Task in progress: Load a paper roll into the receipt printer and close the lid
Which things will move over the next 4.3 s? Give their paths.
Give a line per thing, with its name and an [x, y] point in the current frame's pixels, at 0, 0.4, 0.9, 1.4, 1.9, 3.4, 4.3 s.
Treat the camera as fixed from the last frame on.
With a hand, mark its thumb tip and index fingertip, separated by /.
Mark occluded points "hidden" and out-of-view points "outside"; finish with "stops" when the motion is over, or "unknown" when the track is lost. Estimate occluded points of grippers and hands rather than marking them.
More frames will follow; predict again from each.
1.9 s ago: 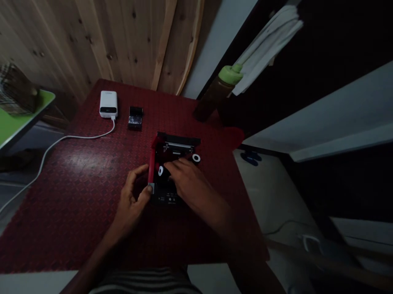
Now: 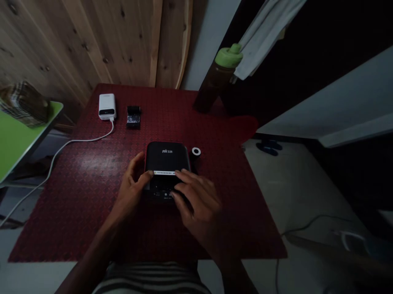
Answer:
black paper roll with white end: hidden hidden hidden hidden [168, 167] [233, 181] [198, 190]
left hand: [153, 169]/[145, 153] [154, 170]/[147, 155] [148, 180]/[146, 164] [148, 182]/[147, 166] [149, 181]/[149, 165] [146, 182]/[146, 165] [145, 182]/[145, 164]
right hand: [177, 189]/[172, 191] [174, 191]/[171, 189] [186, 201]/[193, 181] [187, 201]/[194, 182] [188, 199]/[195, 181] [224, 185]/[228, 172] [223, 181]/[217, 174]

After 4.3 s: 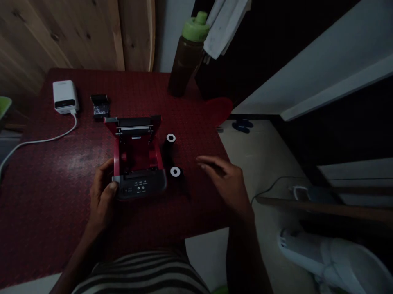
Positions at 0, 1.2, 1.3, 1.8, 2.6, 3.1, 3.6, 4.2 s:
black paper roll with white end: [170, 143] [135, 161] [135, 161] [136, 159] [129, 166] hidden hidden hidden
left hand: [115, 179]/[116, 159] [117, 180]/[118, 161] [117, 180]/[118, 161] [118, 180]/[118, 161] [100, 138]/[108, 131] [117, 158]/[110, 146] [121, 165]/[119, 151] [119, 177]/[117, 158]
right hand: [198, 164]/[192, 158] [145, 166]/[136, 166] [145, 164]/[137, 164] [147, 159]/[128, 162] [149, 179]/[137, 179] [149, 181]/[139, 180] [147, 181]/[138, 177] [156, 195]/[168, 169]

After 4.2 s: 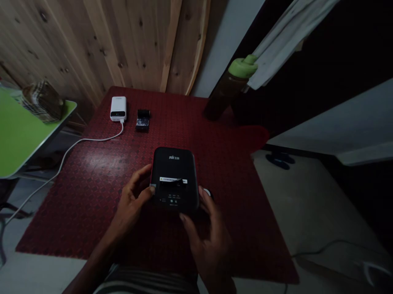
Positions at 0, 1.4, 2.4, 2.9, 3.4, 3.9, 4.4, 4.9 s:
black and red receipt printer: [174, 179] [173, 172] [174, 172] [174, 175] [174, 174] [174, 171] stops
black paper roll with white end: [206, 194] [206, 194] [206, 194] [206, 194] [205, 196] [187, 186] [160, 169] [163, 171]
black paper roll with white end: hidden [170, 172] [221, 164] [204, 157] stops
right hand: [185, 211]/[202, 189] [180, 172]/[166, 168] [212, 167]/[213, 156] [199, 160]/[202, 151] [206, 202]/[201, 188] [199, 189]/[187, 179] [174, 172]/[168, 171] [176, 173]/[164, 168]

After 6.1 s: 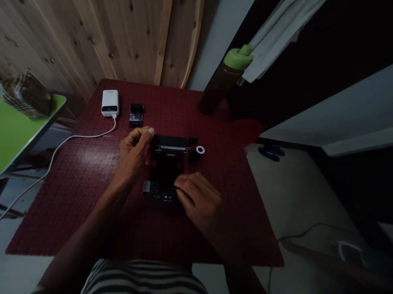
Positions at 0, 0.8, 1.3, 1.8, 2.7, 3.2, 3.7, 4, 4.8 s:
black paper roll with white end: [167, 172] hidden hidden hidden [168, 161] [166, 164] [174, 168] [215, 187] [196, 190]
left hand: [154, 128]/[151, 140] [154, 173]/[149, 154] [148, 180]/[146, 163] [152, 179]/[148, 162] [147, 181]/[147, 163] stops
right hand: [180, 182]/[170, 187] [173, 192]/[170, 189] [188, 199]/[192, 179] [189, 203]/[188, 183] [185, 161]/[172, 156] [168, 168]/[163, 164] [176, 173]/[172, 165] [209, 192]/[209, 184] [204, 163]/[204, 152]

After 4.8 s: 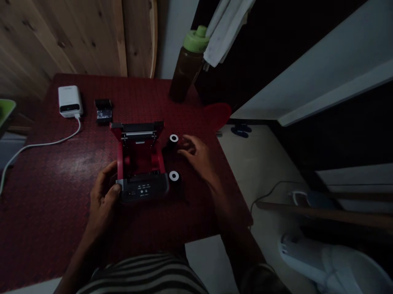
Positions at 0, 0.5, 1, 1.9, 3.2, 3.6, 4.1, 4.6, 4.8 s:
black paper roll with white end: [173, 141] [188, 146] [137, 162] [134, 165] hidden hidden hidden hidden [143, 166]
left hand: [120, 180]/[119, 162] [119, 180]/[119, 163] [120, 181]/[120, 164] [120, 182]/[120, 165] [127, 169]/[121, 152] [122, 180]/[119, 162] stops
right hand: [179, 151]/[178, 141] [179, 155]/[179, 144] [149, 165]/[140, 166] [145, 177]/[130, 179] [146, 186]/[140, 182] [161, 191]/[165, 170] [159, 198]/[169, 173] stops

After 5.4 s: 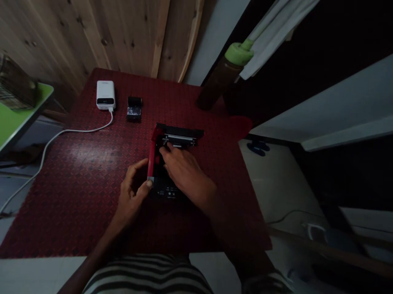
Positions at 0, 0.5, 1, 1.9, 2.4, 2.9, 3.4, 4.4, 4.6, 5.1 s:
black and red receipt printer: [171, 162] [172, 162] [173, 166] [173, 166] [173, 164] [172, 162] [172, 161] [172, 162] [173, 168] [170, 169]
black paper roll with white end: [201, 183] [201, 183] [201, 183] [194, 186] [221, 182] [167, 163] [168, 164] [169, 167] [171, 168] hidden
black paper roll with white end: [167, 159] [166, 160] [222, 147] [199, 154] stops
right hand: [171, 160]/[158, 156] [168, 161]/[160, 156] [210, 151]/[213, 142] [203, 189]/[200, 179] [213, 187]/[213, 177] [171, 164]/[163, 166] [169, 161]/[161, 166] [181, 178]/[171, 187] [183, 183]/[172, 188] [180, 189]/[173, 184]

